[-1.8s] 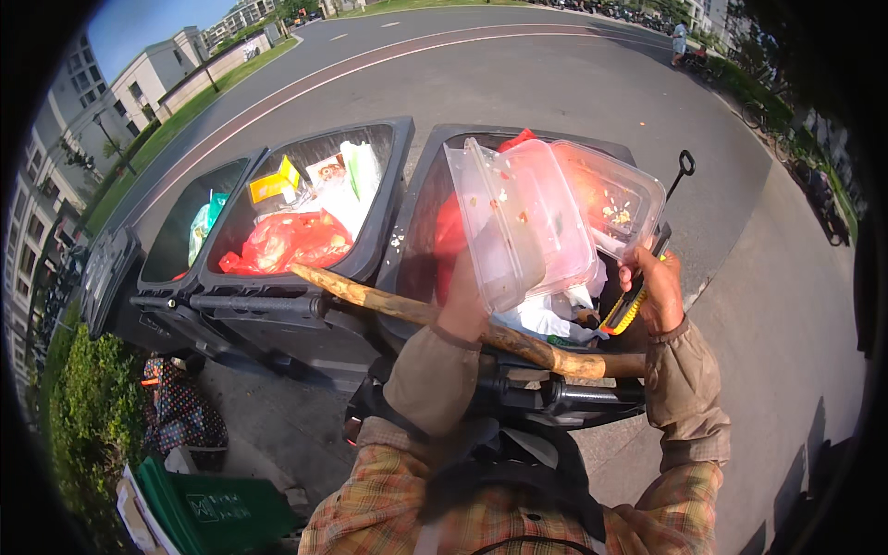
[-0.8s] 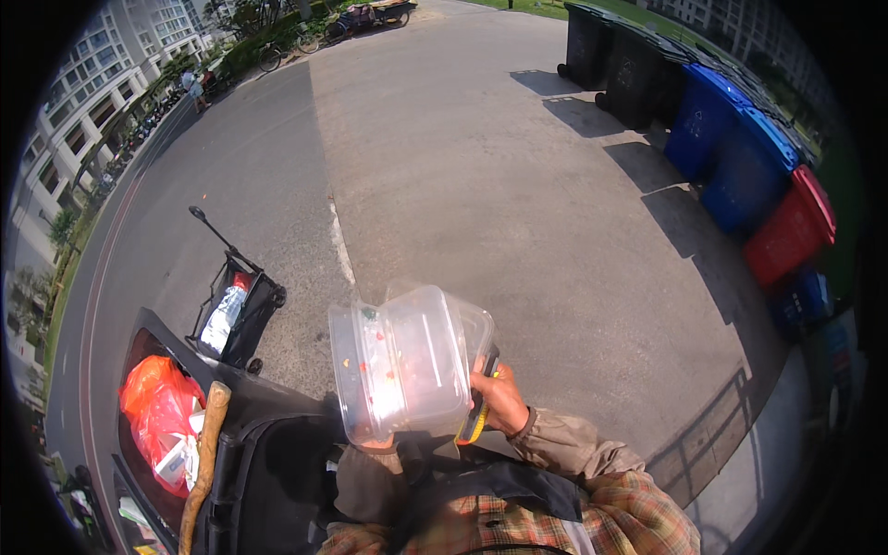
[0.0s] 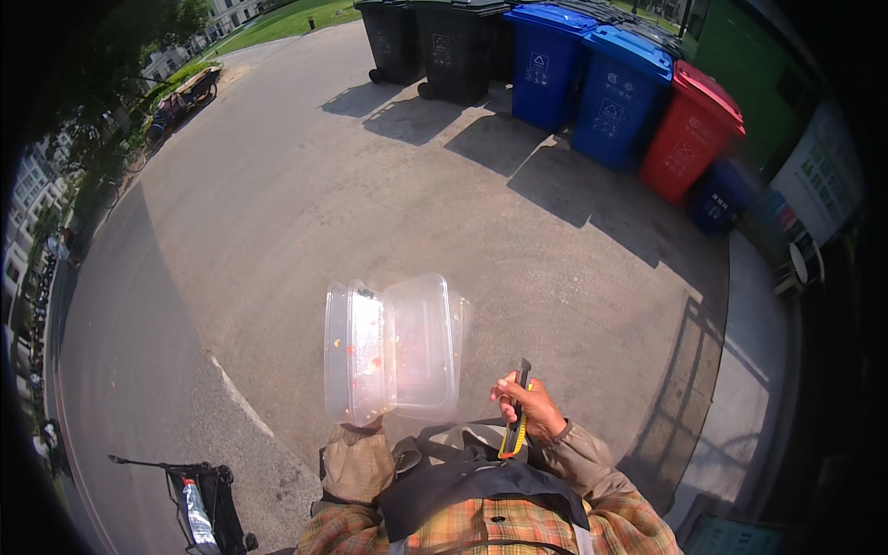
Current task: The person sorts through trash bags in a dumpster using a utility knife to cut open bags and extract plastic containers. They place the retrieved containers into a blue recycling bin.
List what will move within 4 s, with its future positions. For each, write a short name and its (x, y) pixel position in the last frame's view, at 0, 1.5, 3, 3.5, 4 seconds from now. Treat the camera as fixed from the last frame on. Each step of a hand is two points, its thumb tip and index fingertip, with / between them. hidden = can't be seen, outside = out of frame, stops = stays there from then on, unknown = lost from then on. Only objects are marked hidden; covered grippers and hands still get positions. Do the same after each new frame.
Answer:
stack of clear plastic containers: (394, 350) (518, 98) (501, 25) (563, 30) (565, 28)
yellow utility knife: (516, 413) (587, 116) (607, 0) stops
dark blue recycling bin lid: (552, 18) (552, 18) outside outside outside
left hand: (390, 382)/(389, 375) (511, 105)/(509, 108) (497, 34)/(491, 31) (556, 35)/(560, 35) (537, 24)/(541, 23)
right hand: (503, 384)/(503, 391) (579, 118)/(579, 119) (605, 2)/(601, 2) unknown

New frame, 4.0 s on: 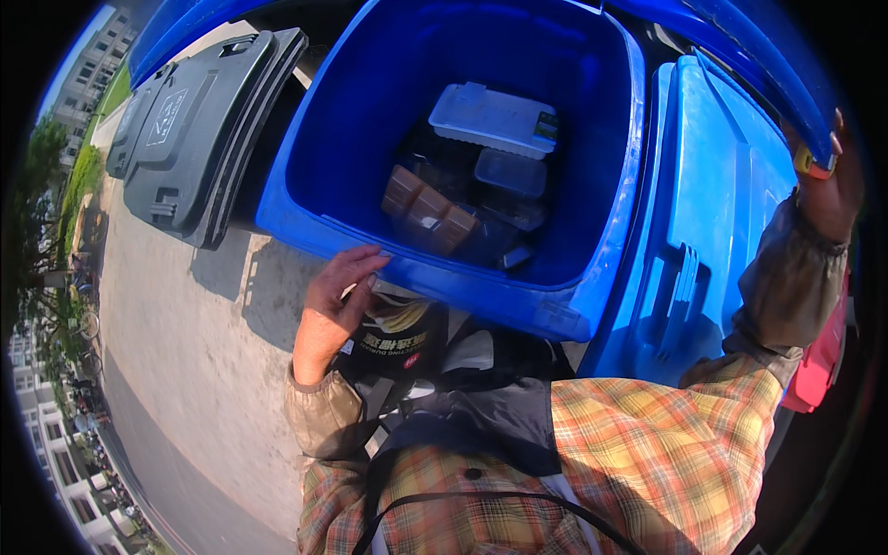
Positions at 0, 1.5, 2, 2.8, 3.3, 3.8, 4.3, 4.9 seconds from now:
yellow utility knife: (813, 161) outside outside outside outside outside outside outside
left hand: (367, 281)/(384, 260) outside outside outside outside outside outside outside

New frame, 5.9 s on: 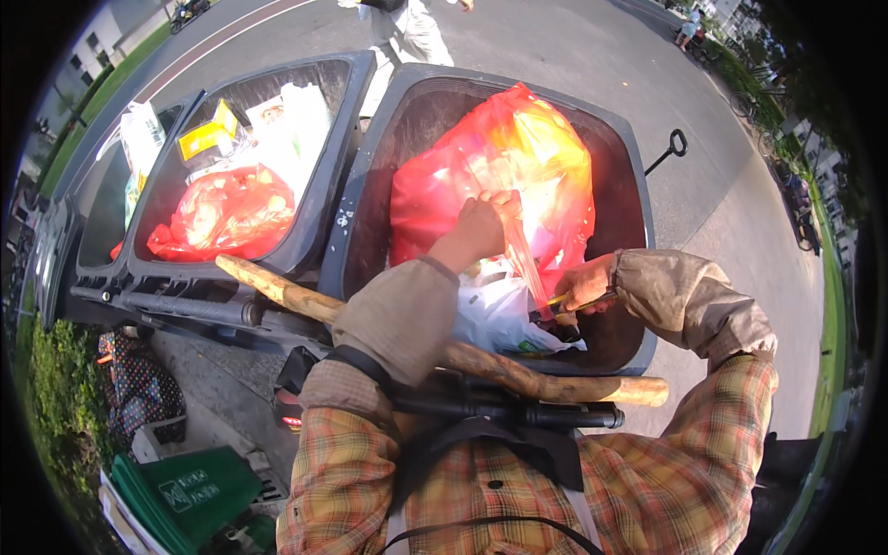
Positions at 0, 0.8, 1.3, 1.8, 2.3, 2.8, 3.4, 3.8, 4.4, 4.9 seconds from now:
yellow utility knife: (558, 301) (510, 153) (599, 182) (524, 177) (538, 167) (564, 193) (601, 195) (592, 203) (548, 229) (636, 144)
red plastic trash bag: (493, 187) (492, 170) (493, 178) (493, 176) (500, 180) (537, 170) (534, 198) (550, 168) (577, 240) (577, 240)
white foam box: hidden hidden (490, 218) (490, 218) (490, 218) (490, 218) (527, 264) (501, 249) (511, 104) (496, 170)
left hand: (510, 235)/(519, 216) (472, 178)/(454, 190) (345, 141)/(353, 143) (376, 134)/(388, 148) (411, 127)/(417, 144) (473, 154)/(463, 121) (513, 231)/(535, 213) (441, 227)/(469, 198) (424, 69)/(417, 34) (424, 191)/(423, 171)
right hand: (566, 312)/(568, 316) (511, 174)/(527, 148) (600, 197)/(611, 184) (515, 201)/(532, 171) (558, 189)/(558, 174) (577, 222)/(588, 195) (585, 210)/(583, 206) (577, 213)/(572, 214) (537, 202)/(522, 213) (624, 118)/(618, 139)

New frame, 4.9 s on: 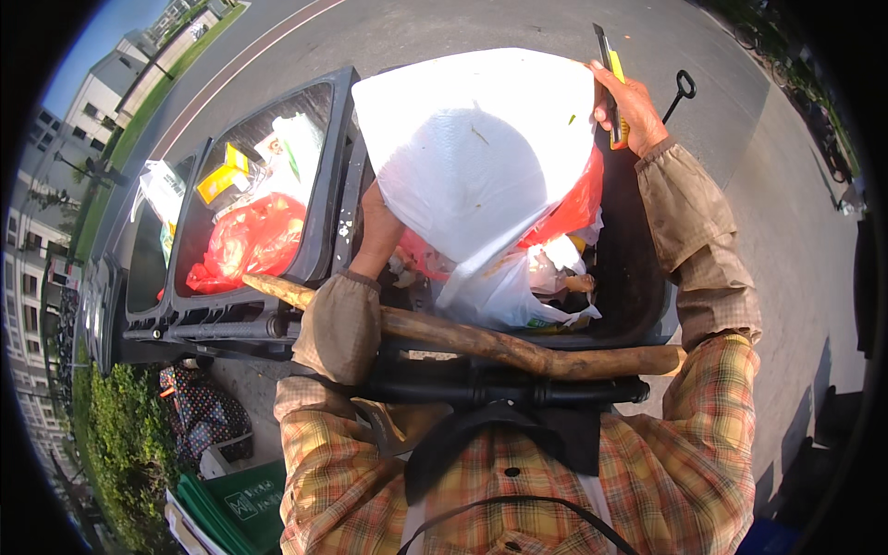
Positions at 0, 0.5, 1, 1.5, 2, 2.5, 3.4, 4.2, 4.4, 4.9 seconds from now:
yellow utility knife: (613, 90) (630, 88) (590, 106) (561, 115) (551, 195) (573, 219) (710, 217) (587, 170) (506, 171) (522, 120)
red plastic trash bag: (562, 208) (562, 208) (562, 208) (562, 208) (562, 208) (562, 208) (562, 208) (499, 171) (502, 152) (482, 166)
white foam box: (475, 153) (498, 129) (474, 143) (503, 174) (534, 224) (550, 257) (354, 44) (256, 216) stops
left hand: (412, 189)/(408, 170) (426, 170)/(424, 160) (408, 157)/(404, 145) (471, 200)/(471, 198) (557, 261)/(555, 225) (558, 252)/(563, 244) (402, 189)/(362, 138) (451, 219)/(463, 206) (479, 231)/(483, 226) (408, 177)/(390, 146)
right hand: (591, 66)/(594, 90) (614, 56)/(613, 78) (562, 117)/(571, 93) (543, 143)/(560, 116) (548, 233)/(563, 188) (575, 255)/(581, 224) (680, 219)/(671, 217) (562, 188)/(556, 175) (508, 202)/(505, 191) (532, 141)/(522, 116)

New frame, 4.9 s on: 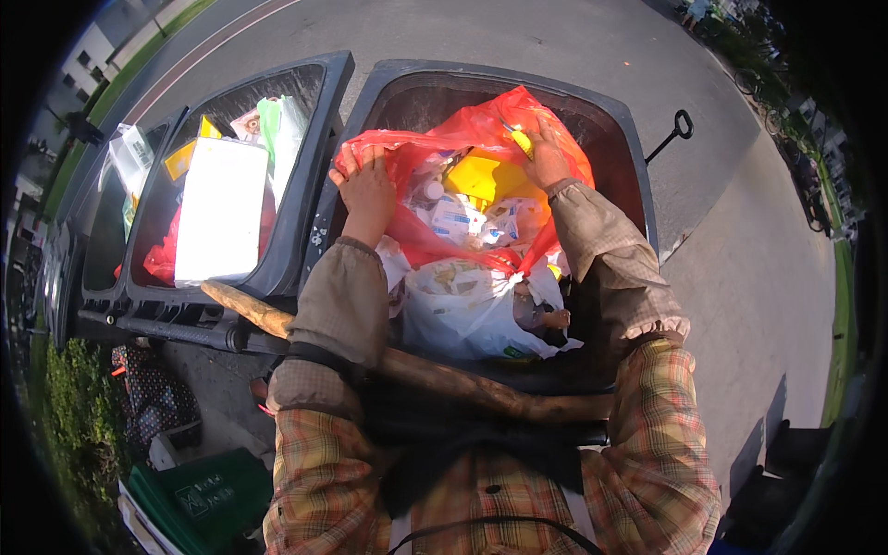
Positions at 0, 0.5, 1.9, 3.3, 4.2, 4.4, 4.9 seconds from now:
yellow utility knife: (519, 139) (447, 136) (616, 247) (608, 249) (619, 278) (634, 285) (404, 455)
red plastic trash bag: (469, 180) (478, 183) (493, 188) stops
clear bottle with blue cap: hidden hidden (536, 199) (505, 202) (525, 220) (524, 214) (354, 469)
left hand: (389, 181)/(375, 146) (391, 174)/(381, 141) (484, 178)/(480, 159) (423, 137)/(430, 144) (463, 226)/(453, 179) (384, 230)/(386, 212) (246, 172)/(244, 139)
right hand: (525, 163)/(519, 135) (436, 155)/(442, 141) (615, 205)/(603, 203) (578, 245)/(593, 228) (624, 231)/(608, 230) (643, 247)/(628, 239) (409, 470)/(406, 438)

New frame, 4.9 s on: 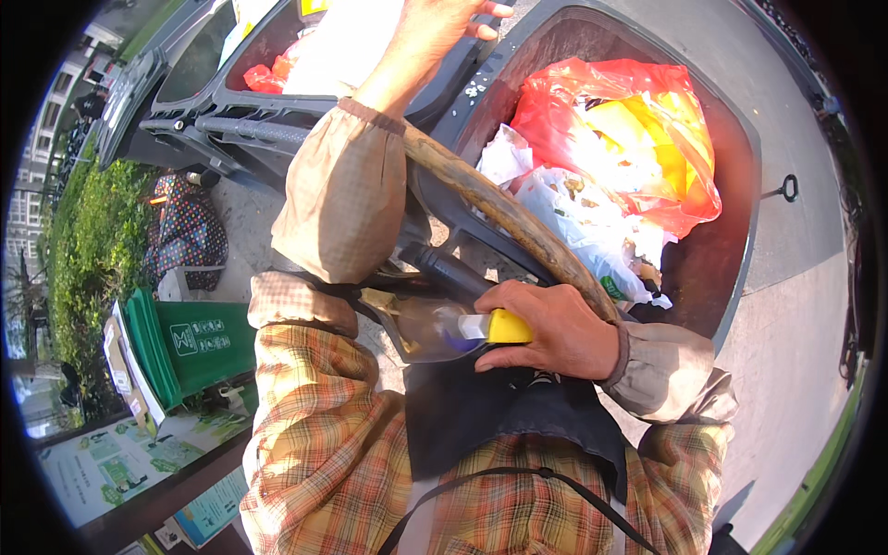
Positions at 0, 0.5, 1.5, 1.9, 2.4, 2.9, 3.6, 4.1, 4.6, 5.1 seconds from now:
yellow utility knife: (499, 327) (630, 131) (686, 161) (701, 230) (690, 225) (679, 238) (725, 230) (702, 222) (698, 203) (717, 209)
red plastic trash bag: (622, 142) (617, 130) (623, 132) (634, 126) stops
clear bottle with white label: hidden hidden (610, 143) (665, 148) (655, 158) (660, 179) (607, 140) (625, 134) (641, 121) (632, 138)
left hand: outside (558, 141)/(586, 127) (555, 131)/(546, 109) (637, 156)/(637, 102) (639, 138)/(624, 107) (647, 180)/(654, 136) (622, 133)/(609, 107) (627, 126)/(638, 92) (596, 56)/(593, 72) (610, 85)/(604, 117)
right hand: (496, 347)/(509, 309) (624, 140)/(624, 143) (666, 147)/(666, 149) (718, 185)/(702, 190) (704, 184)/(687, 195) (705, 192)/(682, 199) (709, 205)/(717, 195) (690, 197)/(696, 190) (681, 190)/(690, 173) (707, 200)/(717, 180)

